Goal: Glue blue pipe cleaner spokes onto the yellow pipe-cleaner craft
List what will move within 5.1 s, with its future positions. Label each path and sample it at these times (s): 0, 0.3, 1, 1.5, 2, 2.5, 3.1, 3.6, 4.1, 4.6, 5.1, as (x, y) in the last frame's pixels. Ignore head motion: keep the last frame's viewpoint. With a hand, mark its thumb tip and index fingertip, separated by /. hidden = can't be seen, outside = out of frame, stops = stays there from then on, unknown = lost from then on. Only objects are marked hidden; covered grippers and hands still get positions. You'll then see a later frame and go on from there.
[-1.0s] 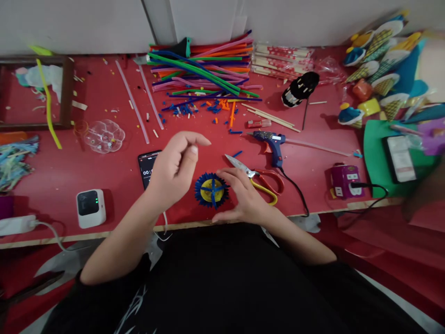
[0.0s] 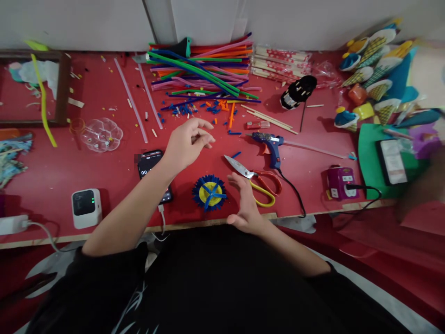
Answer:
yellow and blue pipe-cleaner craft: (210, 193) (210, 193) (210, 193) (210, 193) (203, 186) (202, 185) (208, 187) (208, 187) (205, 185) (200, 183) (195, 181)
blue hot glue gun: (269, 145) (269, 145) (272, 144) (280, 149) (266, 165) (262, 179) (255, 203) (257, 205) (257, 206) (261, 205) (265, 207)
left hand: (207, 138)/(210, 132) (214, 149)/(209, 136) (186, 145)/(191, 146) (229, 222)/(194, 191) (203, 200)/(184, 176) (210, 199)/(189, 179) (214, 207)/(197, 179) (215, 206)/(198, 179) (212, 205)/(191, 177) (211, 199)/(190, 175) (207, 193)/(183, 177)
right hand: (222, 226)/(232, 174) (261, 192)/(260, 156) (272, 155)/(278, 153) (266, 159)/(278, 154) (250, 175)/(252, 176) unknown

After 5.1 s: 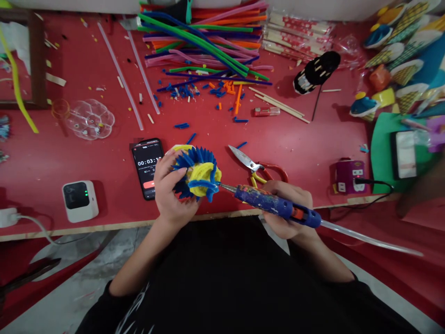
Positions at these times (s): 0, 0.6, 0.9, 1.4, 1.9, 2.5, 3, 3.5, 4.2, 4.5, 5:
yellow and blue pipe-cleaner craft: (198, 175) (210, 178) (212, 183) (219, 191) (217, 191) (215, 188) (214, 188) (211, 180) stops
blue hot glue gun: (277, 206) (284, 200) (284, 201) (289, 203) (286, 201) (289, 202) (288, 202) (290, 169) (271, 128) (276, 133) (276, 133)
short blue pipe cleaner piece: (241, 145) (241, 145) (241, 145) (241, 145) (241, 145) (241, 145) (241, 145) (241, 145) (241, 145) (238, 155) (229, 180)
left hand: (209, 188)/(185, 171) (215, 200)/(196, 163) (211, 203)/(200, 167) (215, 217)/(211, 171) (213, 211)/(210, 172) (209, 207)/(209, 173) (208, 206)/(208, 174) (207, 198)/(201, 173) (213, 192)/(194, 172) (216, 214)/(180, 172) (237, 190)/(237, 175)
right hand: (266, 207)/(266, 205) (266, 202)/(263, 201) (265, 205)/(266, 206) (268, 206)/(270, 208) (272, 208)/(271, 208) (276, 209)/(275, 209) (277, 208)/(280, 209) (281, 182)/(283, 185) (269, 138)/(271, 138) (241, 146)/(237, 152) (230, 185)/(234, 185)

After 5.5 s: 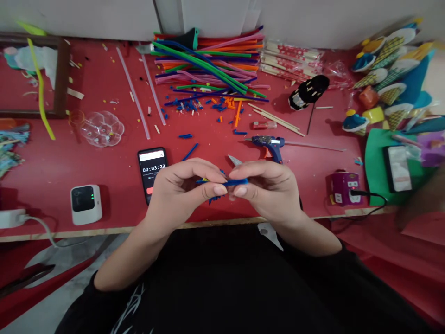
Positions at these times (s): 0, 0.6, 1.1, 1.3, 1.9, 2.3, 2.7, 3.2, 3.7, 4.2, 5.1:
short blue pipe cleaner piece: (235, 183) (240, 206) (231, 212) (229, 211) (226, 196) (225, 191) (224, 186) (227, 179) (221, 180) (219, 180) (225, 196)
left hand: (236, 191)/(225, 187) (236, 206)/(228, 205) (240, 213)/(224, 210) (233, 207)/(224, 211) (219, 195)/(219, 197) (220, 191)/(226, 191) (224, 215)/(200, 162) (227, 209)/(206, 167) (228, 212)/(210, 168) (228, 210)/(211, 168) (226, 213)/(211, 172)
right hand: (229, 196)/(234, 179) (229, 216)/(232, 214) (243, 224)/(237, 224) (246, 218)/(233, 218) (234, 204)/(232, 203) (233, 191)/(222, 194) (237, 187)/(228, 187) (240, 182)/(226, 179) (236, 186)/(220, 184) (235, 186)/(219, 187) (234, 197)/(231, 200)

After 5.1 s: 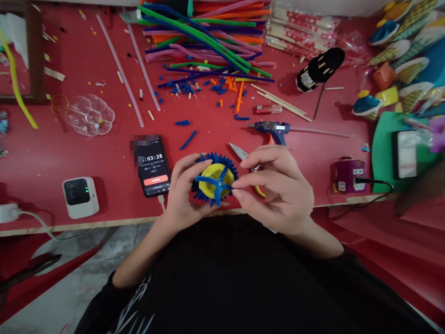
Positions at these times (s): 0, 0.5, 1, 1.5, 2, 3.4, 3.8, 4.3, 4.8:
yellow and blue pipe-cleaner craft: (214, 179) (212, 180) (211, 180) (212, 180) (210, 159) (221, 158) stops
short blue pipe cleaner piece: (227, 186) (225, 189) (224, 190) (224, 189) (212, 140) (235, 151) (236, 153) (235, 152) hidden
left hand: (227, 203)/(211, 161) (225, 211)/(212, 169) (226, 214)/(209, 172) (226, 212)/(211, 168) (210, 176)/(200, 143) (232, 184)/(217, 150) (232, 184)/(217, 150) (233, 188)/(218, 151) (227, 181)/(211, 147)
right hand: (236, 188)/(234, 191) (231, 190)/(231, 196) (228, 190)/(229, 195) (232, 192)/(233, 195) (254, 144)/(252, 146) (241, 162)/(234, 156) (244, 161)/(234, 158) (239, 163)/(231, 158) (233, 154)/(233, 148)

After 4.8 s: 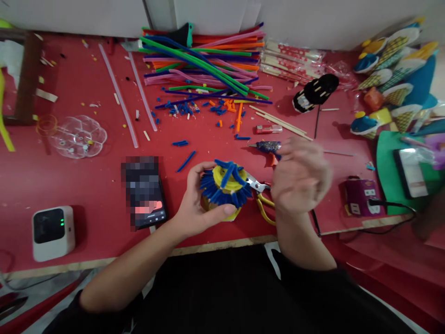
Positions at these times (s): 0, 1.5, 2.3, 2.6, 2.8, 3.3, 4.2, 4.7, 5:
short blue pipe cleaner piece: (243, 137) (243, 136) (257, 161) (270, 150) (266, 151) (267, 153) (246, 159) (252, 164) (248, 163)
left hand: (234, 212)/(214, 171) (223, 204)/(213, 170) (232, 211)/(224, 174) (231, 208)/(221, 172) (231, 208)/(225, 173) (227, 199)/(221, 172) (236, 205)/(216, 162) (235, 201)/(219, 164) (232, 197)/(219, 162)
right hand: (237, 177)/(237, 170) (238, 139)/(240, 140) (256, 164)/(253, 167) (269, 150)/(263, 151) (267, 152)/(260, 151) (273, 146)/(266, 152) (248, 163)/(239, 156) (250, 166)/(256, 165) (249, 167)/(248, 168)

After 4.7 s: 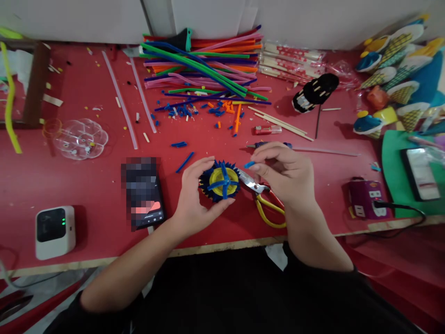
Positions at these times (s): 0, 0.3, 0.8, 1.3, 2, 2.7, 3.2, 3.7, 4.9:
short blue pipe cleaner piece: (250, 164) (245, 163) (228, 179) (224, 178) (223, 179) (222, 180) (222, 180) (221, 179) (226, 180)
left hand: (233, 202)/(215, 165) (229, 198)/(215, 163) (217, 194)/(215, 162) (215, 192)/(215, 163) (214, 191)/(215, 164) (215, 193)/(215, 165) (213, 194)/(215, 164) (214, 192)/(214, 164) (233, 210)/(199, 158)
right hand: (246, 166)/(252, 166) (245, 168)/(244, 169) (232, 182)/(228, 184) (227, 181)/(223, 182) (228, 182)/(224, 185) (226, 188)/(221, 183) (231, 185)/(221, 187) (234, 186)/(219, 187) (283, 163)/(284, 158)

